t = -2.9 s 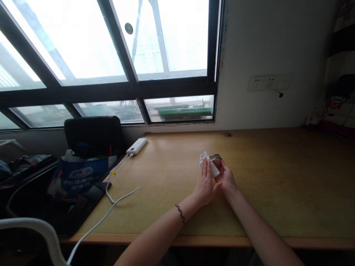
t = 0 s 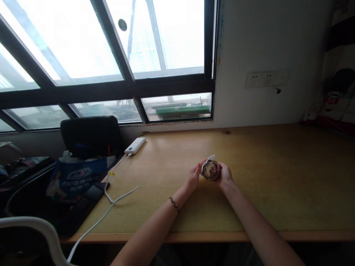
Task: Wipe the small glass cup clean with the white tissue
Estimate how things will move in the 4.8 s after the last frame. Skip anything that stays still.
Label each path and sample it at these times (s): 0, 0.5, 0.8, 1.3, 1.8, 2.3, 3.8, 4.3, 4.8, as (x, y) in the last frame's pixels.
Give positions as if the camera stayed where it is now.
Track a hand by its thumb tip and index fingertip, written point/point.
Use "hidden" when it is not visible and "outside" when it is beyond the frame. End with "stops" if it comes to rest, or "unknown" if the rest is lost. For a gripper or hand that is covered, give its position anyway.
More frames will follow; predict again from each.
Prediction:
small faceted glass cup: (211, 171) (214, 170) (218, 166) (222, 163) (217, 170) (220, 166) (208, 166) (212, 168) (212, 167)
white tissue: (207, 162) (210, 166) (212, 165) (213, 166) (211, 161) (210, 165) (214, 163) (203, 167) (203, 169)
left hand: (200, 163)/(208, 160) (207, 169)/(210, 161) (210, 172)/(212, 161) (219, 181)/(219, 167) (214, 179)/(217, 165) (219, 180)/(217, 166) (219, 186)/(221, 171) (202, 165)/(207, 170) (202, 165)/(209, 162)
right hand: (215, 163)/(213, 163) (217, 163)/(215, 163) (221, 162)/(219, 160) (228, 162)/(225, 158) (217, 163)/(216, 162) (222, 162)/(219, 161) (215, 164)/(215, 166) (218, 162)/(216, 161) (218, 160)/(214, 159)

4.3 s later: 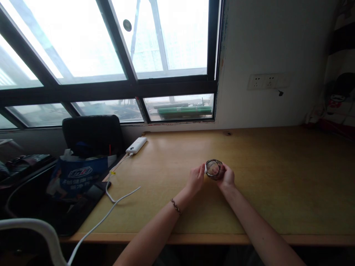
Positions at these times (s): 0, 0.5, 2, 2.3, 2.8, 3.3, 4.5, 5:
small faceted glass cup: (214, 169) (214, 168) (216, 157) (216, 159) (203, 170) (208, 162) (221, 158) (254, 147)
white tissue: (205, 168) (205, 170) (208, 166) (209, 162) (197, 164) (203, 172) (201, 166) (201, 166)
left hand: (205, 166)/(210, 171) (205, 166)/(212, 163) (205, 169)/(208, 159) (214, 177)/(211, 158) (192, 156)/(202, 160) (197, 159)/(210, 168) (197, 161)/(199, 164) (197, 161)/(198, 164)
right hand: (221, 164)/(218, 163) (220, 162)/(217, 161) (210, 166)/(208, 166) (212, 169)/(209, 167) (206, 169)/(201, 169) (208, 166)/(207, 169) (220, 165)/(217, 163) (252, 150)/(250, 149)

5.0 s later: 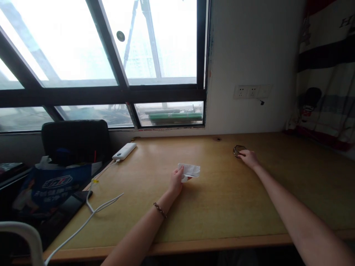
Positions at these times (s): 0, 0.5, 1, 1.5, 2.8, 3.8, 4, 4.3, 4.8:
white tissue: (189, 171) (189, 171) (188, 171) (191, 171) (197, 169) (197, 172) (198, 173) (199, 175) (200, 178)
left hand: (185, 167)/(186, 169) (185, 167)/(186, 169) (188, 170)/(187, 170) (189, 169)/(191, 167) (190, 169)/(192, 169) (187, 171)/(190, 164) (188, 172)/(191, 166) (189, 174)/(192, 170) (194, 173)/(195, 175)
right hand: (239, 155)/(237, 154) (242, 155)/(240, 153) (242, 155)/(241, 153) (201, 169)/(199, 166) (207, 169)/(205, 167) (208, 168)/(208, 159) (209, 166)/(206, 161) (205, 170)/(203, 167) (205, 171)/(205, 163)

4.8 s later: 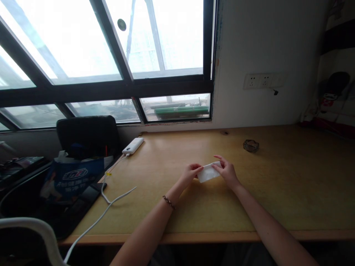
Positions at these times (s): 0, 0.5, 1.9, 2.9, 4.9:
white tissue: (209, 172) (206, 160) (209, 178) (221, 170) (264, 170)
left hand: (203, 167)/(204, 169) (201, 164)/(201, 166) (209, 176)/(213, 174) (209, 178)/(212, 179) (231, 196)/(227, 195)
right hand: (214, 165)/(214, 157) (220, 160)/(214, 153) (214, 164)/(206, 162) (224, 165)/(222, 159) (191, 177)/(188, 169)

